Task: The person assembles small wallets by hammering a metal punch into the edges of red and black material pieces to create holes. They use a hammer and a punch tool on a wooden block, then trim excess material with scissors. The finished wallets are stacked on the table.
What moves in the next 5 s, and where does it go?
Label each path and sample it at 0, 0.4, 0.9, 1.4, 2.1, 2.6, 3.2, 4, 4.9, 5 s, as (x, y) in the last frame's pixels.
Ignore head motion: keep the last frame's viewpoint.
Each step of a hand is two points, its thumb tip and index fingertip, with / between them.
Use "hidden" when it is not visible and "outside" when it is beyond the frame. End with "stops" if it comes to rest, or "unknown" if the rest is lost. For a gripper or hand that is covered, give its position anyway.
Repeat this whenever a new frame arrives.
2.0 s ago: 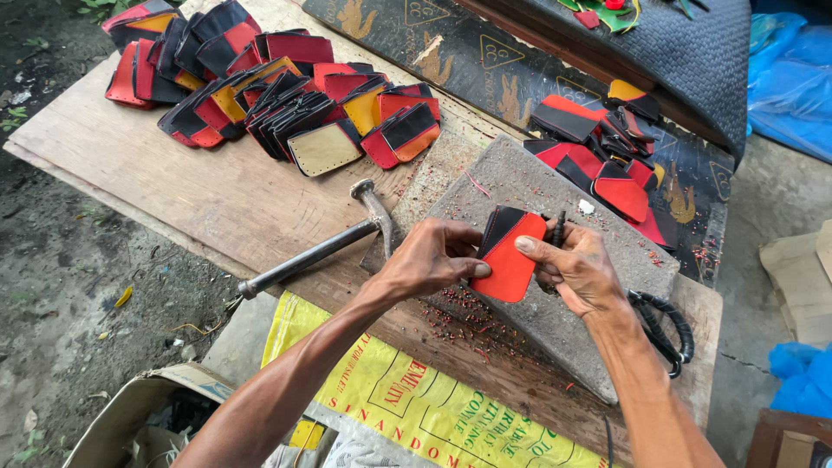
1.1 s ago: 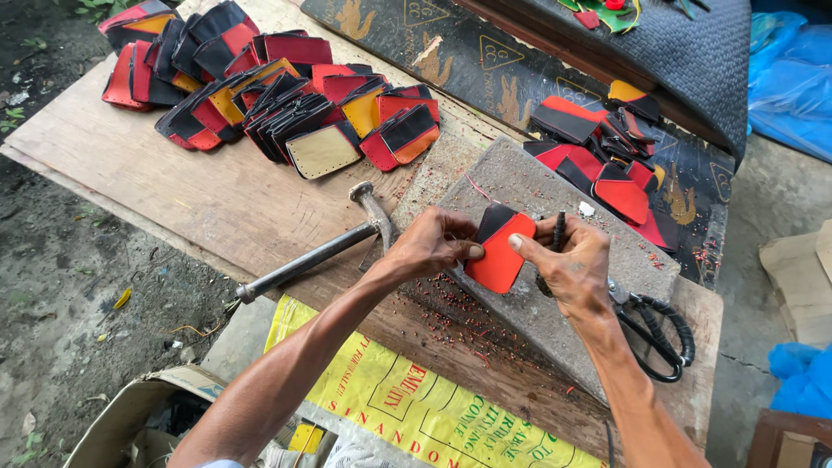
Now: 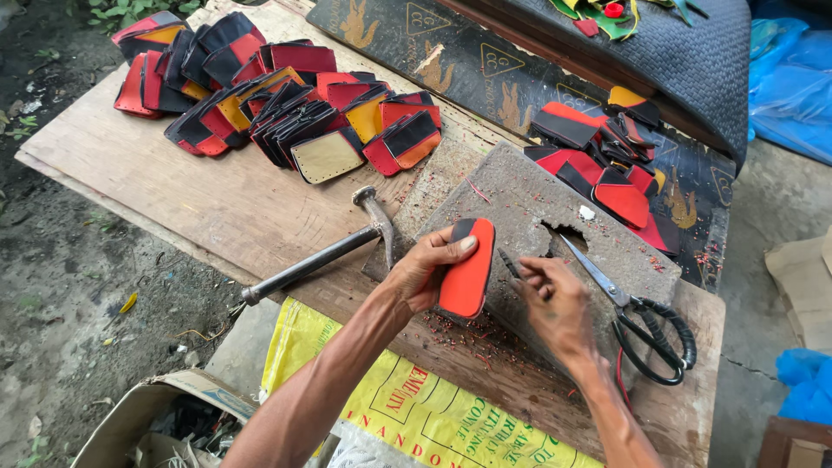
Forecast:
red and black leather wallet pieces: (467, 269) (456, 276) (458, 284) (468, 301) (473, 311) (471, 310) (476, 310) (471, 311) (466, 308) (462, 308)
black-handled scissors: (621, 302) (621, 303) (697, 330) (528, 359) (496, 348) (495, 352) (500, 350) (504, 346) stops
metal hole punch: (511, 266) (480, 259) stops
left hand: (470, 241)/(479, 241) (463, 241)/(473, 229) (472, 252)/(474, 245) (484, 274)/(477, 266) (489, 287)/(473, 280) (488, 288)/(477, 277) (494, 288)/(494, 278) (491, 294)/(495, 283) (492, 297)/(491, 287) (488, 298)/(487, 288)
right hand: (514, 285)/(523, 262) (645, 353)/(661, 315) (645, 409)/(625, 365) (496, 405)/(494, 401) (466, 374)/(469, 381) (480, 373)/(477, 387) (484, 377)/(482, 387) (488, 381)/(485, 385) (500, 401)/(497, 405) (496, 399)/(498, 403)

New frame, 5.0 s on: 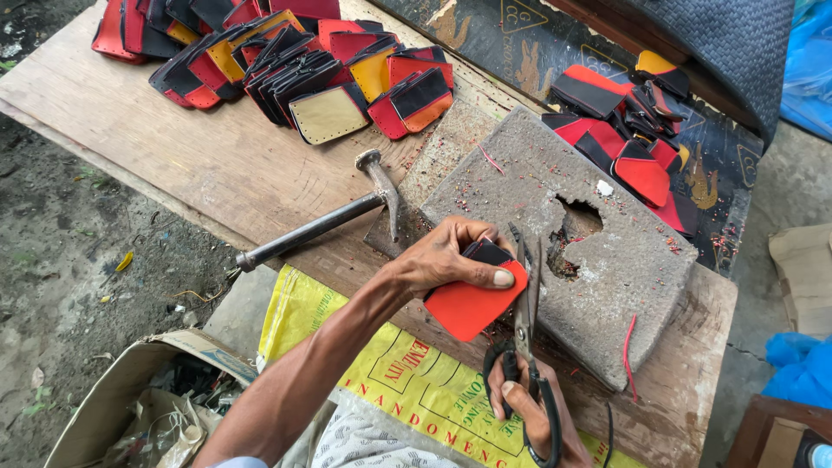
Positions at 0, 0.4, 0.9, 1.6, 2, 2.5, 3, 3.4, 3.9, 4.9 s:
red and black leather wallet pieces: (476, 291) (471, 290) (467, 289) (463, 290) (462, 284) (458, 280) (453, 279) (447, 279) (449, 281) (450, 285)
black-handled scissors: (524, 335) (521, 336) (520, 340) (524, 352) (522, 356) (519, 354) (520, 356) stops
left hand: (505, 283)/(503, 271) (502, 287)/(494, 273) (499, 287)/(493, 273) (497, 294)/(479, 278) (497, 294)/(459, 259) (494, 290)/(453, 250) (497, 286)/(452, 245) (485, 287)/(450, 252) (486, 285)/(457, 260) (487, 290)/(463, 269)
right hand: (504, 383)/(504, 387) (500, 375)/(498, 385) (500, 373)/(503, 392) (512, 394)/(514, 402) (511, 401)/(511, 408) (502, 392)/(504, 405) (506, 390)/(502, 399) (504, 390)/(508, 410) (502, 390)/(503, 404) (503, 384)/(514, 414)

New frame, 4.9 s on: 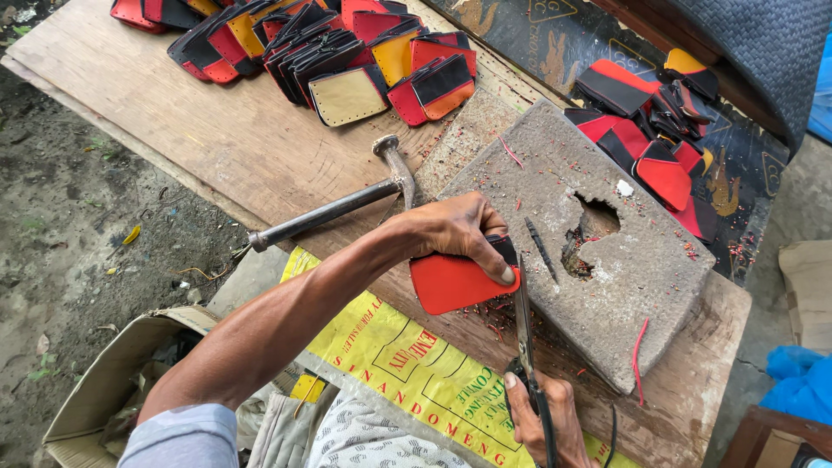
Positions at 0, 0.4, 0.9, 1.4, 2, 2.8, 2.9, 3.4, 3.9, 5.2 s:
red and black leather wallet pieces: (465, 276) (464, 277) (468, 252) (491, 223) (496, 207) (506, 204) (503, 194) (518, 191) (513, 207) (515, 218)
black-handled scissors: (524, 352) (525, 360) (663, 293) (658, 287) stops
metal hole punch: (541, 250) (541, 250) (541, 250) (541, 250) (707, 220) (697, 187) (695, 202) (588, 243) (603, 254) (530, 228)
left hand: (503, 282)/(480, 260) (503, 288)/(481, 266) (501, 235)/(481, 224) (506, 205)/(492, 189) (506, 202)/(504, 168) (487, 214)/(524, 177) (488, 206)/(519, 166) (501, 196)/(530, 160) (483, 219)/(522, 183) (477, 230)/(527, 175)
right hand: (510, 377)/(519, 408) (508, 385)/(511, 409) (644, 324)/(706, 314) (570, 274)/(577, 265) (677, 228)/(693, 214) (674, 187)/(680, 190) (677, 198)/(679, 202) (566, 242)/(561, 236) (589, 248)/(585, 245) (527, 226)/(522, 229)

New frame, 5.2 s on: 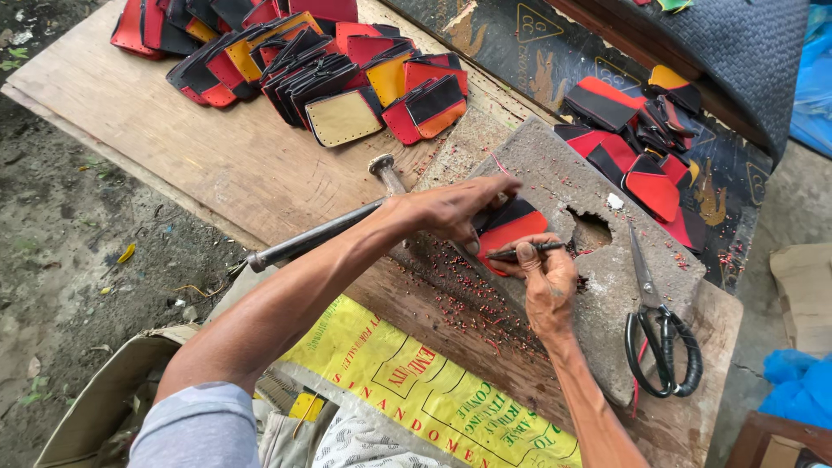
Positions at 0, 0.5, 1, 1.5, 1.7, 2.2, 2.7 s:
metal hole punch: (525, 250) (522, 251) (520, 252) (511, 240) (509, 239) stops
metal hammer: (328, 230) (328, 230) (328, 230) (328, 230) (342, 230) (379, 209) (511, 222)
left hand: (473, 248)/(522, 194) (480, 250)/(521, 173) (471, 248)/(509, 225) (420, 199)/(418, 167) (387, 220)/(371, 198) (412, 215)/(396, 208) (519, 219)/(492, 209)
right hand: (523, 245)/(517, 247) (521, 245)/(512, 249) (516, 249)/(511, 250) (499, 235)/(496, 241) (497, 235)/(494, 241) stops

